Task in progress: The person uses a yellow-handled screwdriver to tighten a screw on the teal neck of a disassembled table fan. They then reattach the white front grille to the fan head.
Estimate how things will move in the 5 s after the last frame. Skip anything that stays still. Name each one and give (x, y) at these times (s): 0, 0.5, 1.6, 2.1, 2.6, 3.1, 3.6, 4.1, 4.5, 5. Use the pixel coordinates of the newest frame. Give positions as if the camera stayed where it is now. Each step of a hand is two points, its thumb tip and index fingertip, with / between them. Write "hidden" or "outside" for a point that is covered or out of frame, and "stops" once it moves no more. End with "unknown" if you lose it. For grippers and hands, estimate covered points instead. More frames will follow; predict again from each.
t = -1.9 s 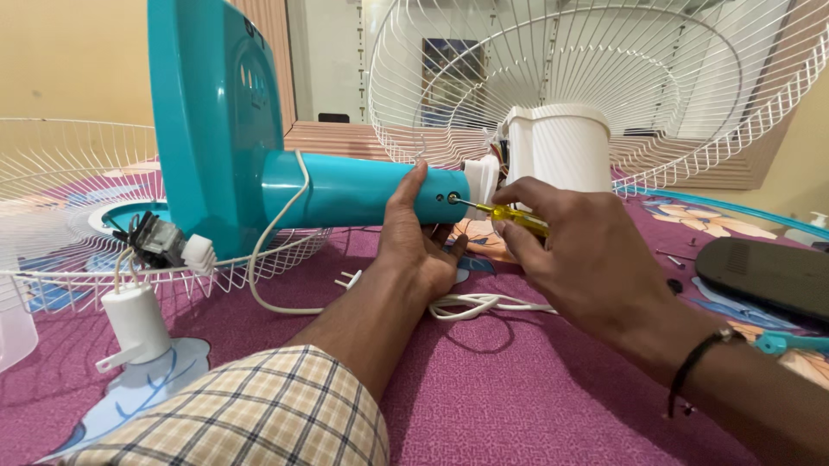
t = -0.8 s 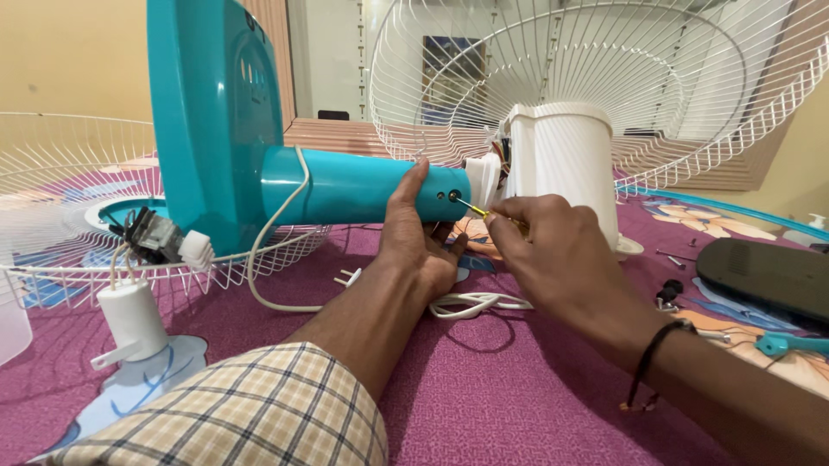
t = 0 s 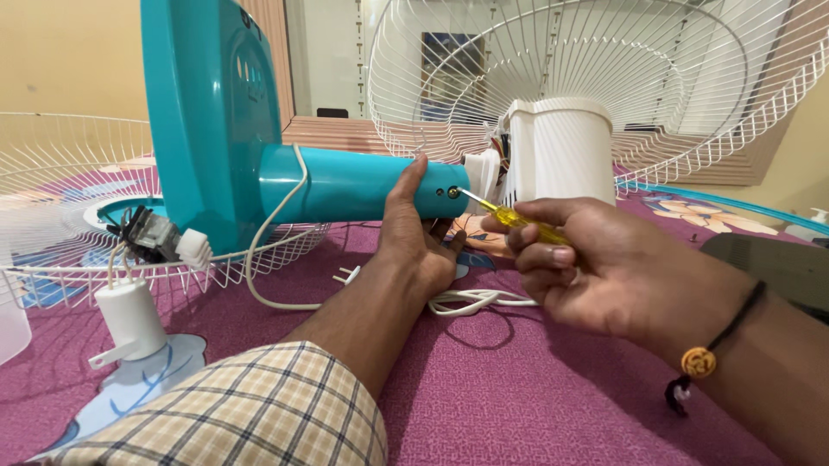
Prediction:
yellow-handled screwdriver: (514, 219) (505, 209) (489, 225) (482, 214) (509, 207) (508, 211) (506, 214) (496, 219) (495, 225) (502, 214)
right hand: (527, 208)/(507, 224) (505, 222)/(501, 200) (498, 217)/(474, 243) (504, 209)/(453, 221) (511, 224)/(528, 215) (509, 223)/(510, 206) (511, 226)/(505, 206) (505, 228)/(506, 219) (508, 214)/(466, 238) (503, 224)/(497, 202)

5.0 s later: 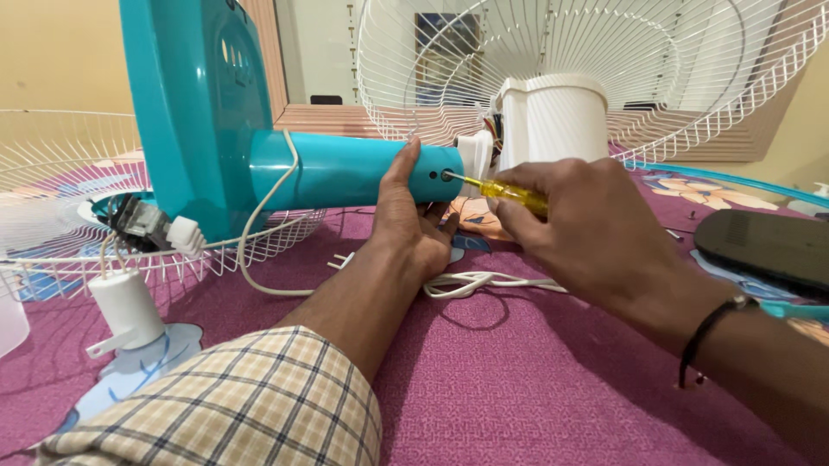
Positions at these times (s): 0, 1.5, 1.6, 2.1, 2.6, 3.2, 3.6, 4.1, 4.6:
yellow-handled screwdriver: (500, 190) (482, 193) (485, 200) (503, 194) (502, 193) (495, 194) (487, 205) (510, 191) (504, 186)
right hand: (501, 201)/(495, 179) (485, 203)/(494, 228) (501, 191)/(470, 229) (524, 185)/(490, 215) (499, 201)/(499, 174) (503, 210)/(501, 194) (509, 199)/(475, 220) (523, 183)/(501, 207) (503, 200)/(496, 179)

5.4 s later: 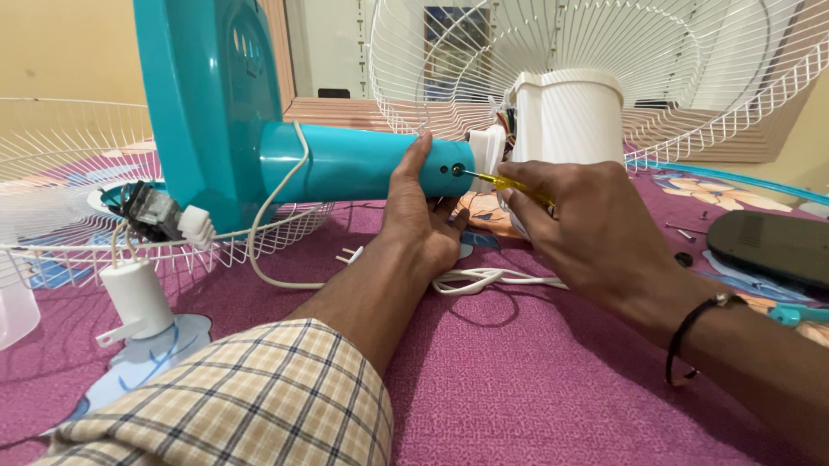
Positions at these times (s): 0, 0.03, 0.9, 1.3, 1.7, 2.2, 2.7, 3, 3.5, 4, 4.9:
yellow-handled screwdriver: (506, 184) (507, 184) (497, 199) (521, 178) (514, 178) (508, 184) (497, 196) (492, 197) (492, 192) (482, 193) (514, 183)
right hand: (510, 195)/(501, 174) (509, 195)/(499, 173) (527, 202)/(497, 207) (536, 175)/(535, 200) (518, 193)/(506, 174) (504, 199)/(493, 170) (517, 190)/(504, 217) (511, 193)/(470, 204) (515, 187)/(477, 203) (512, 179)/(491, 192) (509, 200)/(500, 174)

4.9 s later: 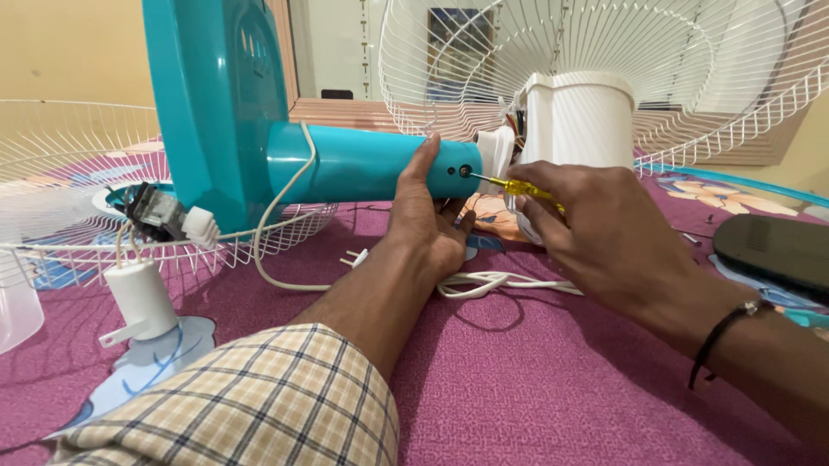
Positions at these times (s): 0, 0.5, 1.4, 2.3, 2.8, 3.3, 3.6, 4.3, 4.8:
yellow-handled screwdriver: (518, 188) (514, 186) (496, 189) (491, 191) (483, 228) (524, 186) (522, 190) (525, 181) (501, 180)
left hand: (432, 137)/(447, 161) (431, 139)/(443, 161) (434, 139)/(446, 161) (438, 138)/(455, 158) (439, 138)/(462, 172) (435, 136)/(446, 156) stops
right hand: (513, 205)/(504, 178) (513, 200)/(502, 176) (511, 191)/(498, 190) (514, 191)/(512, 192) (468, 203)/(461, 243) (523, 199)/(519, 173) (510, 202)/(511, 177) (533, 188)/(529, 177) (523, 193)/(525, 201)

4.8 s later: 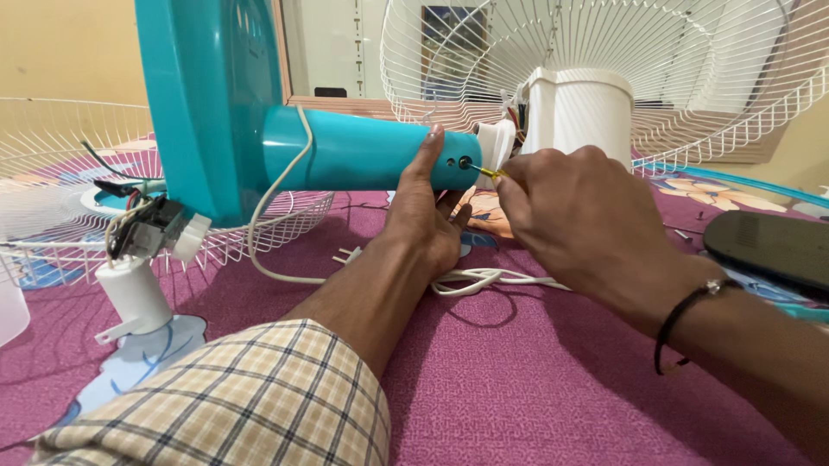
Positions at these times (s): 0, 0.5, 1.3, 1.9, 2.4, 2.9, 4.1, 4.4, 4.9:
yellow-handled screwdriver: (497, 175) (504, 195) (524, 180) (514, 182) (513, 184) (501, 189) (520, 187) (512, 182) (507, 186)
left hand: (435, 132)/(442, 153) (433, 135)/(446, 155) (429, 132)/(440, 156) (427, 132)/(440, 155) (427, 132)/(437, 155) (426, 135)/(436, 156) (427, 133)/(434, 152) (425, 134)/(434, 152) (399, 127)/(434, 155)
right hand: (520, 188)/(521, 196) (520, 195)/(486, 200) (516, 189)/(513, 168) (505, 191)/(500, 172) (503, 188)/(501, 172) (496, 187)/(498, 175) (512, 194)/(513, 172) (510, 194)/(503, 177) (506, 189)/(494, 177)

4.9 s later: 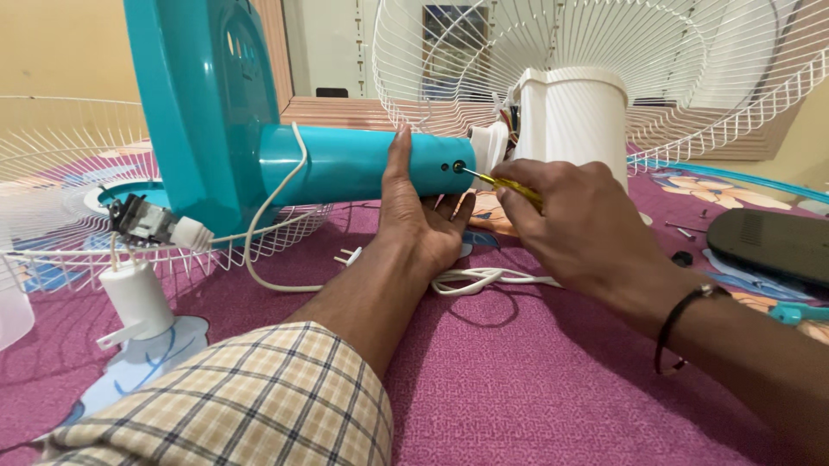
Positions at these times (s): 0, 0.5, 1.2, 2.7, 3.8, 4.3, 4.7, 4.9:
right hand: (505, 189)/(493, 177) (503, 180)/(498, 202) (527, 182)/(519, 192) (510, 192)/(506, 179) (507, 192)/(507, 175) (514, 194)/(511, 182) (508, 188)/(508, 175) (508, 190)/(507, 181)

